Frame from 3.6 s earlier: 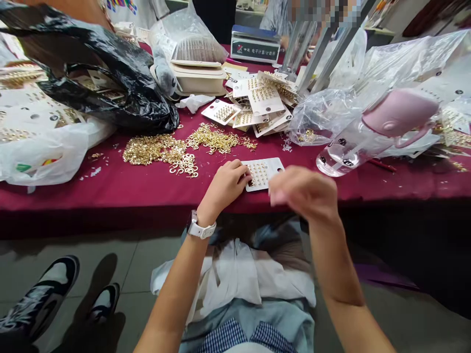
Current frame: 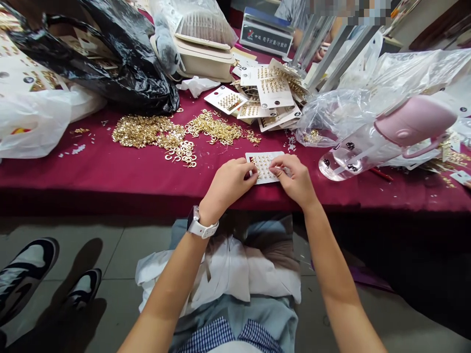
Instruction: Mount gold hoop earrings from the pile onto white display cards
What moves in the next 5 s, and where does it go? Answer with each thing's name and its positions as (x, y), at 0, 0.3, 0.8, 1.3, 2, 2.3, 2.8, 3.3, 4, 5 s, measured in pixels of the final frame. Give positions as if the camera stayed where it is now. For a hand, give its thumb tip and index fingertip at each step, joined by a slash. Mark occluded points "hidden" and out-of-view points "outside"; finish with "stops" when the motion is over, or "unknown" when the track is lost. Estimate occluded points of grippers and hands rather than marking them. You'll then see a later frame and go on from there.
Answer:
right hand: (274, 164)/(272, 167) (269, 164)/(266, 167) (265, 167)/(262, 171) (266, 166)/(263, 169) (265, 167)/(263, 170) (265, 168)/(263, 171) (264, 169)/(262, 171) (262, 169)/(262, 172) (266, 169)/(264, 172) (267, 170)/(263, 173)

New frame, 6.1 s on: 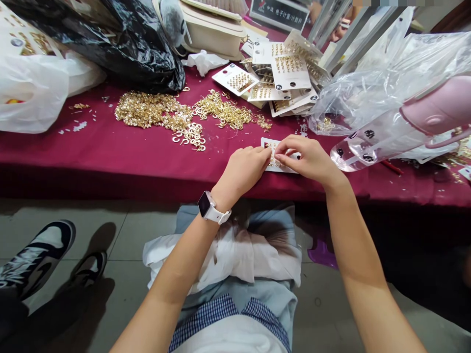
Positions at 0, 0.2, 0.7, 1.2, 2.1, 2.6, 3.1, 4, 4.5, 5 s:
right hand: (278, 157)/(276, 160) (278, 158)/(276, 160) (278, 157)/(274, 161) (276, 158)/(274, 163) (307, 139)/(302, 138) (309, 144)/(306, 146) (281, 165)/(277, 168) stops

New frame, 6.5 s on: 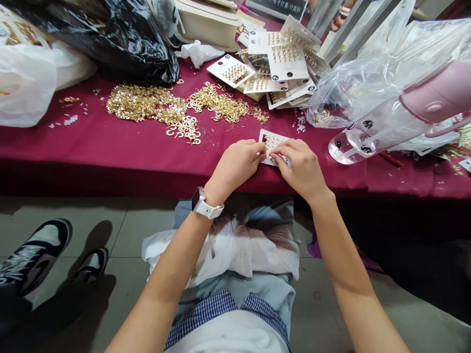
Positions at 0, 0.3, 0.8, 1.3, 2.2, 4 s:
white earring display card: (277, 149) (277, 148) (276, 148) (277, 149) (276, 148) (285, 57)
right hand: (273, 154)/(268, 157) (272, 154)/(269, 156) (271, 155)/(268, 158) (274, 156)/(270, 157) (272, 154)/(269, 157) (278, 71)/(269, 81)

